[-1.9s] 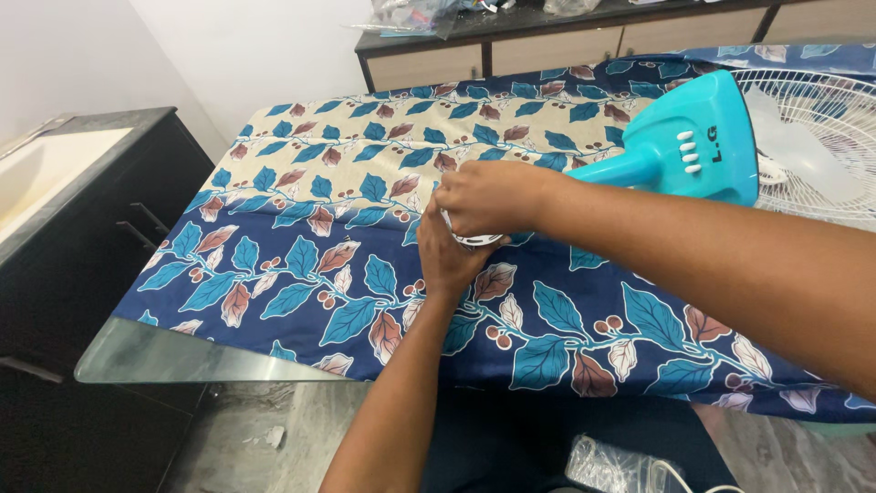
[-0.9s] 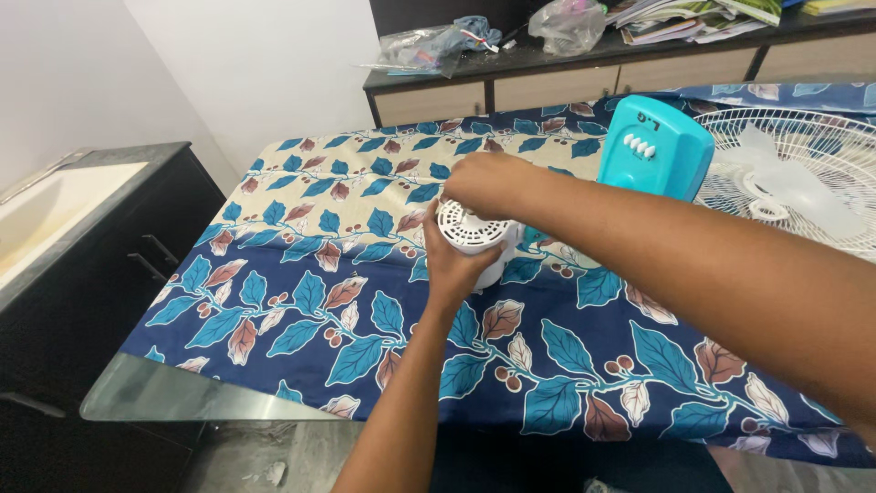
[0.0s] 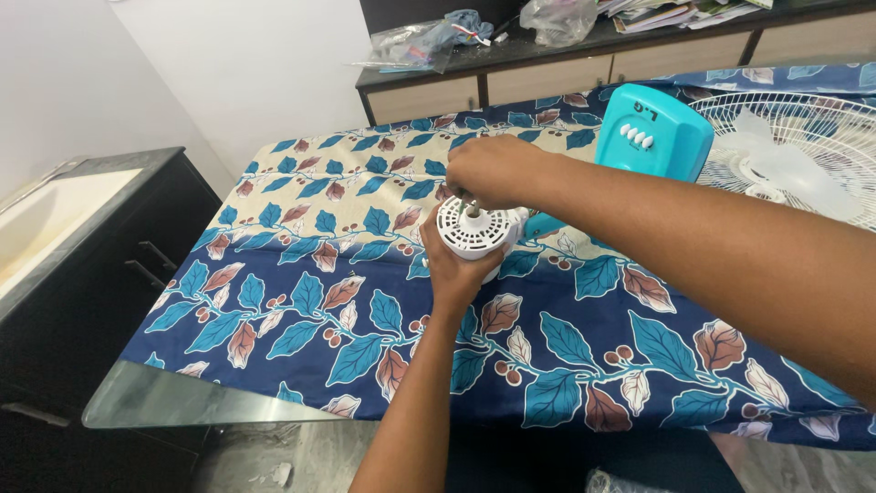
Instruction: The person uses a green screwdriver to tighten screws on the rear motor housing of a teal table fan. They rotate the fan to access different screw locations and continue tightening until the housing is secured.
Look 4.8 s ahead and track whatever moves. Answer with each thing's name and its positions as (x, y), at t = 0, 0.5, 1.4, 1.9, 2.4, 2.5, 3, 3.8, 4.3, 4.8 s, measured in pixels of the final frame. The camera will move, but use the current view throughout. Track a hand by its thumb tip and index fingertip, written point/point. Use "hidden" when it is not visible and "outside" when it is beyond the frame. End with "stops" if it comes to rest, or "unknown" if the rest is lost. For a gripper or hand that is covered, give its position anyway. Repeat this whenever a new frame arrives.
teal table fan with white motor housing: (621, 160) (620, 160) (618, 157) (616, 154) (613, 147) (616, 141) (613, 148) stops

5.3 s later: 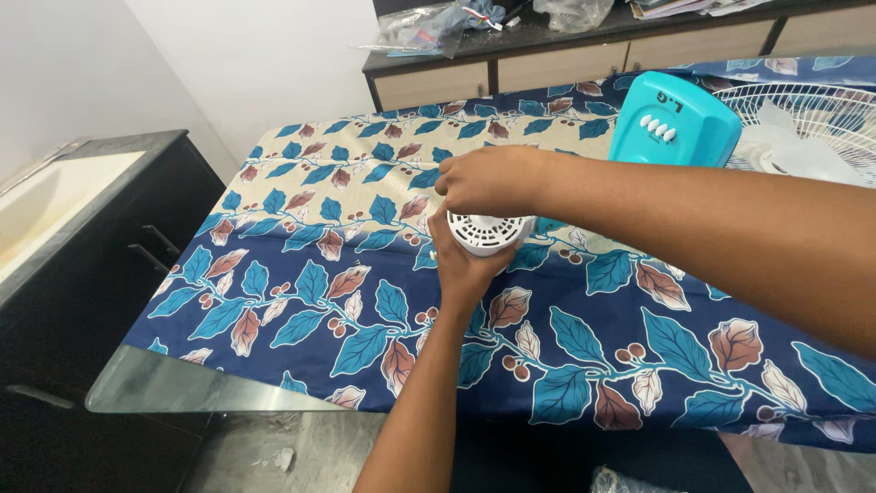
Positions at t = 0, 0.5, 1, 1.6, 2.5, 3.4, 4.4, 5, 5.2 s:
right hand: (479, 208)/(465, 207) (487, 205)/(470, 202) (485, 209)/(471, 204) (483, 215)/(466, 211) (472, 214)/(467, 204) (465, 215)/(455, 207) (486, 211)/(465, 204) (489, 217)/(468, 211) (500, 220)/(481, 211)

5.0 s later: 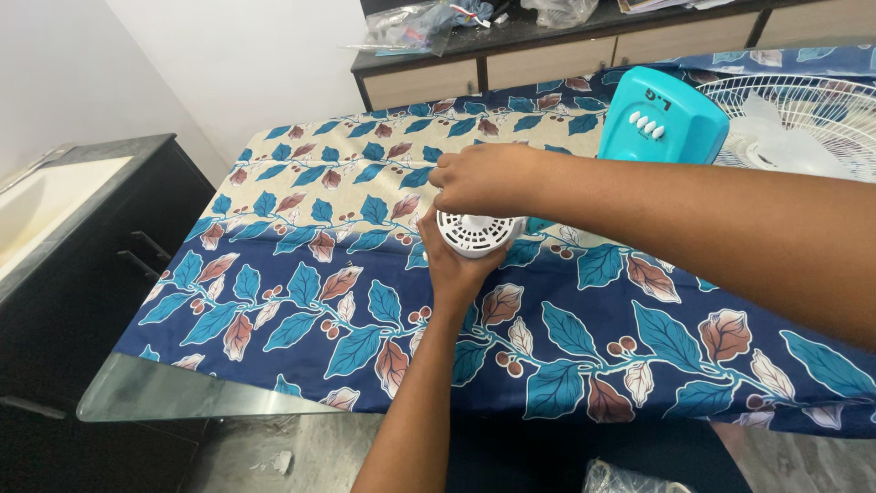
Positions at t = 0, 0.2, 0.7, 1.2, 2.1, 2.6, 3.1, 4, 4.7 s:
teal table fan with white motor housing: (623, 152) (622, 153) (624, 148) (624, 144) (623, 144) (622, 144) (622, 150) (619, 166) (597, 148)
left hand: (512, 242)/(448, 197) (511, 243)/(448, 197) (505, 242)/(445, 190) (489, 245)/(448, 193) (488, 245)/(445, 192) (489, 245)/(447, 194) (489, 246)/(443, 190) (492, 239)/(445, 178) (515, 240)/(499, 219)
right hand: (480, 212)/(460, 207) (491, 216)/(472, 207) (478, 203)/(465, 197) (465, 190)/(449, 196) (460, 193)/(446, 194) (459, 195)/(445, 199) (471, 200)/(460, 198) (520, 213)/(539, 214) (516, 218)/(531, 194)

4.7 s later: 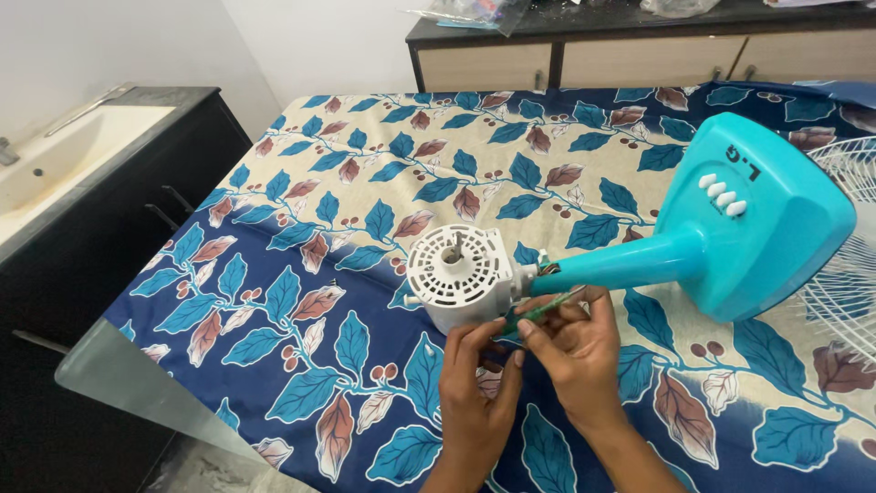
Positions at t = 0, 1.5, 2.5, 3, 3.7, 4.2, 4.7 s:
teal table fan with white motor housing: (661, 257) (657, 266) (657, 266) (649, 272) (645, 301) (652, 301) (648, 314)
green screwdriver: (537, 312) (405, 238) (416, 240) (439, 349) (471, 307) (442, 303) (436, 339)
left hand: (518, 356)/(501, 325) (409, 233)/(411, 225) (425, 229)/(430, 233) (447, 354)/(454, 324) (481, 376)/(402, 269) (482, 362)/(408, 295) (484, 365)/(408, 296)
right hand: (526, 325)/(553, 295) (524, 318)/(496, 334) (530, 312)/(497, 332) (492, 373)/(481, 325) (462, 319)/(455, 288) (454, 316)/(448, 298) (440, 352)/(459, 335)

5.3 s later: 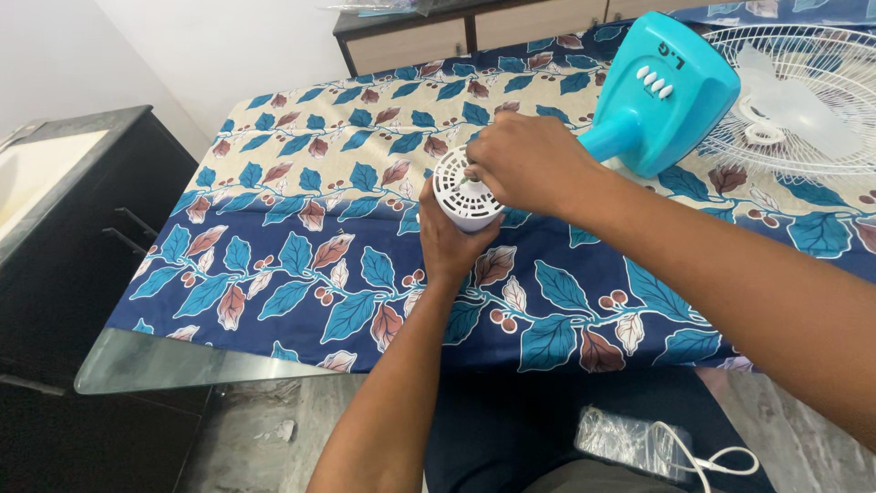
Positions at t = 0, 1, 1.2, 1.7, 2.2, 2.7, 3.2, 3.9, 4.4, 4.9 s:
right hand: (471, 176)/(489, 169) (468, 183)/(455, 162) (482, 177)/(467, 167) (473, 176)/(458, 166) (473, 179)/(444, 166) (468, 183)/(441, 161) (464, 182)/(460, 168) (464, 185)/(457, 165) (467, 181)/(455, 169) (498, 210)/(491, 195)

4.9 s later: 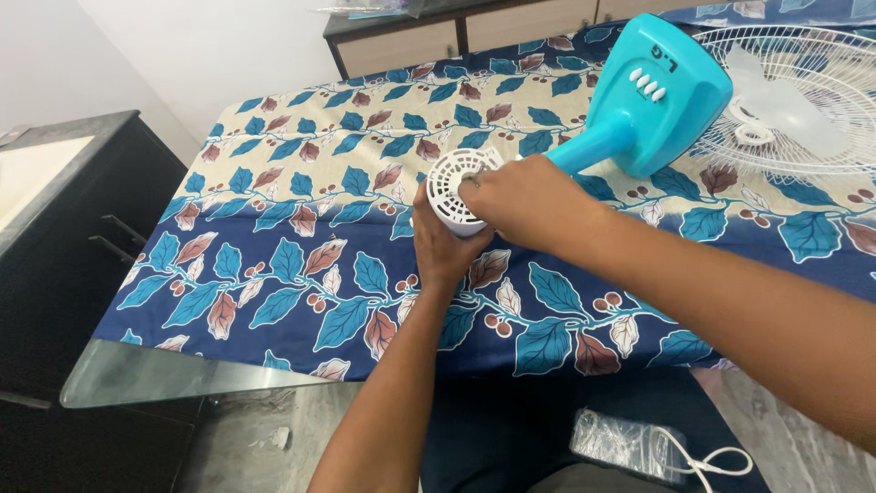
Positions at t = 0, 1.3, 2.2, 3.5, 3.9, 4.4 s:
green screwdriver: (472, 178) (492, 200) (456, 201) (450, 194) (447, 198) (442, 200)
right hand: (491, 212)/(485, 197) (481, 197)/(476, 204) (454, 209)/(451, 191) (448, 201)/(457, 186) (463, 200)/(465, 198) (455, 197)/(460, 183)

